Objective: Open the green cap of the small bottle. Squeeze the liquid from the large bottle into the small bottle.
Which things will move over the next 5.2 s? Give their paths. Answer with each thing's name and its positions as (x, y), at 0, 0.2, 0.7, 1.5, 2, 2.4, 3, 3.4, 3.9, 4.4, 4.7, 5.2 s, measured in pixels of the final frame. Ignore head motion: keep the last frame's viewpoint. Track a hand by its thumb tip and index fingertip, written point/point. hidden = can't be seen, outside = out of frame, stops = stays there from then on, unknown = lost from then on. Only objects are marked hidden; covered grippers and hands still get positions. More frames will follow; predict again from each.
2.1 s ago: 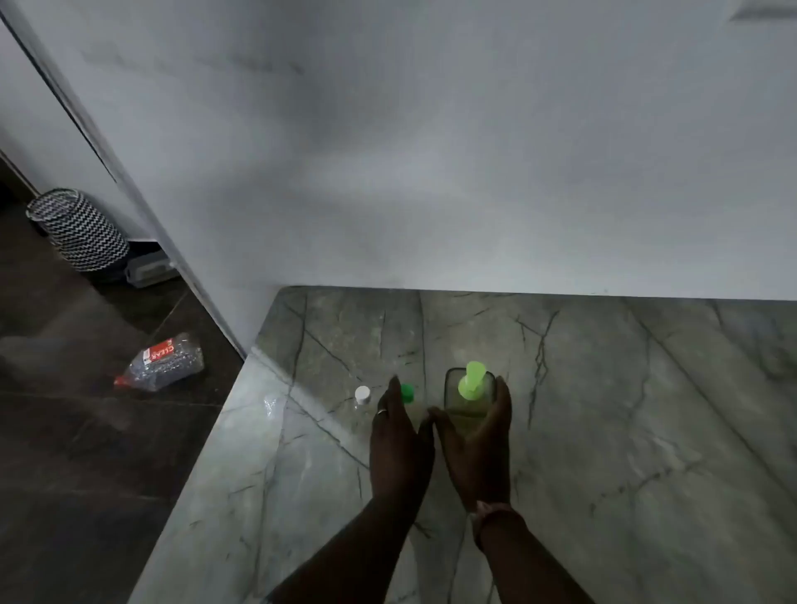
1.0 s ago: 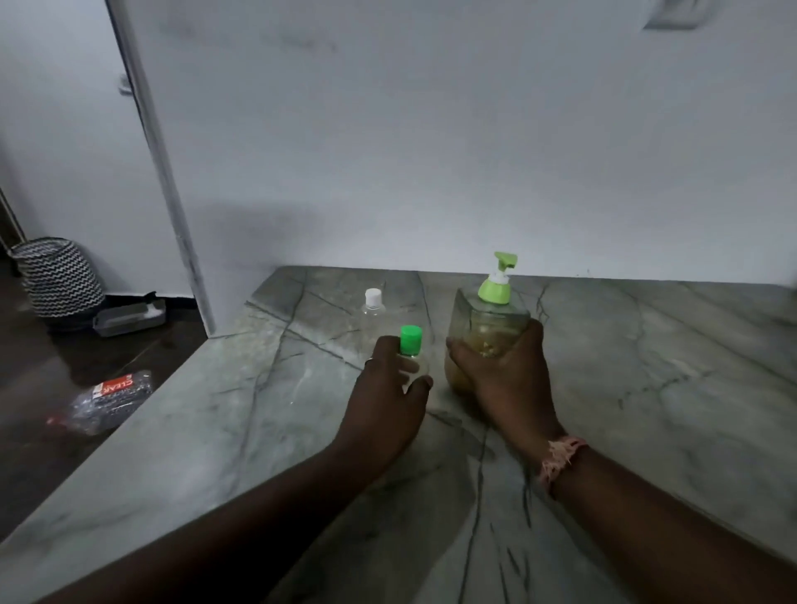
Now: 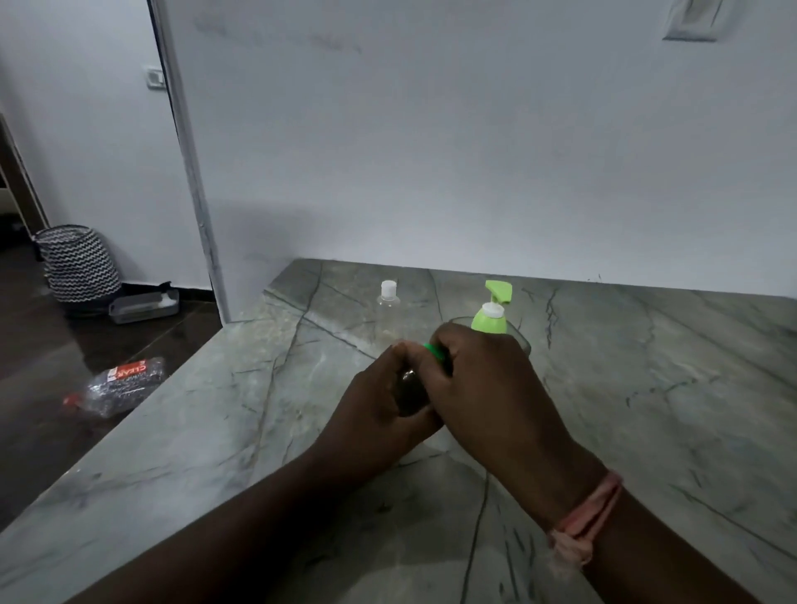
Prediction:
small clear plastic bottle: (408, 386) (403, 393) (391, 393) (333, 336) (319, 329) (366, 347) (400, 359) (443, 323) (450, 317) (443, 325) stops
green bottle cap: (435, 354) (416, 385) (412, 381) (399, 341) (367, 379) hidden hidden hidden hidden hidden hidden hidden
large soap bottle with green pump: (496, 339) (496, 339) (496, 339) (496, 339) (496, 339) (496, 339) (491, 372) (493, 366) (490, 368) stops
left hand: (445, 401)/(437, 376) (437, 409)/(429, 400) (427, 407)/(423, 394) (367, 332)/(356, 330) (341, 335)/(337, 319) (377, 360)/(379, 337) (425, 370)/(420, 343) (465, 329)/(471, 309) (471, 325)/(474, 283) (461, 336)/(455, 316) (457, 329)/(457, 304) (457, 328)/(458, 303)
right hand: (407, 342)/(426, 359) (409, 357)/(414, 378) (394, 359)/(410, 368) (389, 352)/(375, 327) (352, 382)/(367, 353) (460, 226)/(456, 239) (477, 255)/(480, 295) (488, 218)/(469, 279) (461, 247)/(461, 297) (450, 259)/(454, 315) (461, 253)/(467, 290) (469, 259)/(476, 284)

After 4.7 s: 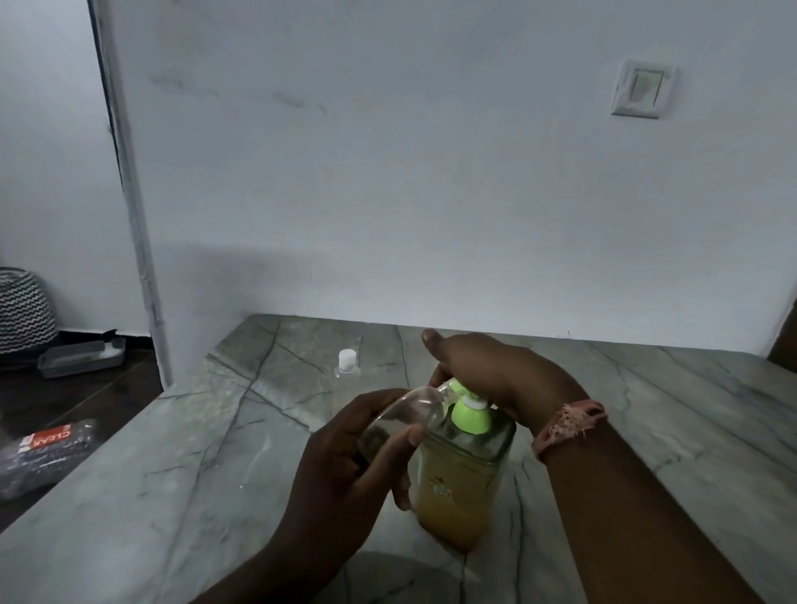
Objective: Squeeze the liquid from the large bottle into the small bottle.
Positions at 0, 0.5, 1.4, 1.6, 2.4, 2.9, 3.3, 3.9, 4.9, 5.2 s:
left hand: (419, 430)/(418, 395) (419, 429)/(419, 397) (375, 420)/(406, 393) (368, 424)/(406, 392) (365, 422)/(400, 392) (373, 421)/(401, 395) (377, 427)/(404, 395) stops
right hand: (425, 325)/(433, 362) (433, 333)/(443, 356) (439, 337)/(444, 349) (425, 333)/(435, 357) (421, 338)/(437, 356) (425, 337)/(431, 374) (440, 318)/(439, 375) (456, 338)/(451, 351) (444, 338)/(461, 371) (433, 332)/(455, 364)

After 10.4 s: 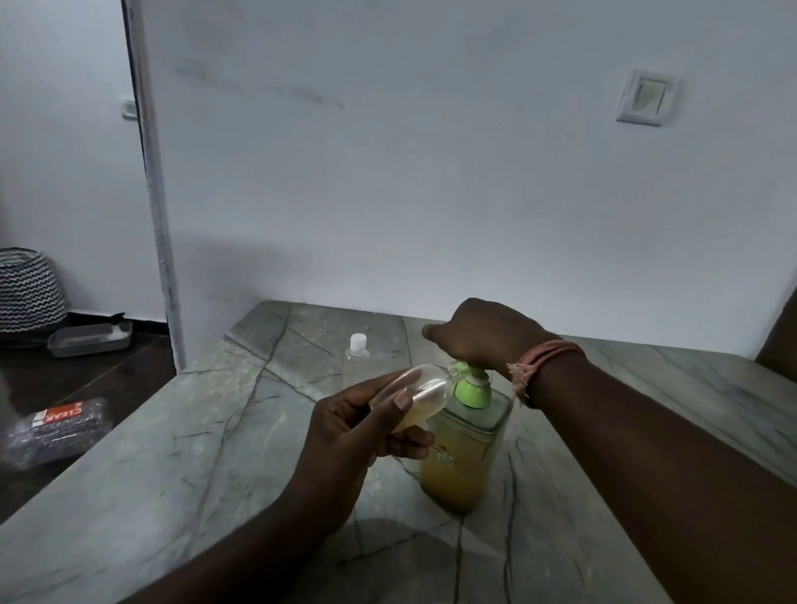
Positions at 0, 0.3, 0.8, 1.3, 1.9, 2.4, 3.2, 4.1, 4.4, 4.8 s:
right hand: (426, 322)/(458, 344) (431, 319)/(460, 350) (434, 321)/(461, 349) (433, 316)/(458, 344) (432, 318)/(457, 338) (434, 323)/(457, 347) (436, 326)/(458, 338) (445, 301)/(469, 321) (454, 333)/(467, 344) (448, 334)/(464, 347)

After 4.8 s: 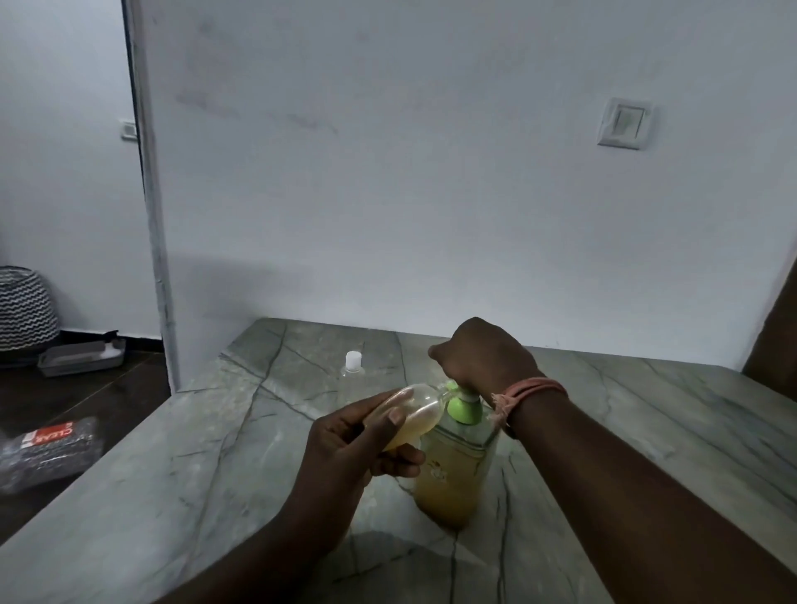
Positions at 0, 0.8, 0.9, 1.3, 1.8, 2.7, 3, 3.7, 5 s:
right hand: (440, 350)/(455, 363) (432, 341)/(453, 355) (436, 346)/(457, 362) (432, 346)/(454, 364) (439, 340)/(457, 358) (438, 344)/(455, 361) (429, 337)/(452, 353) (425, 339)/(451, 353) (432, 342)/(454, 355)

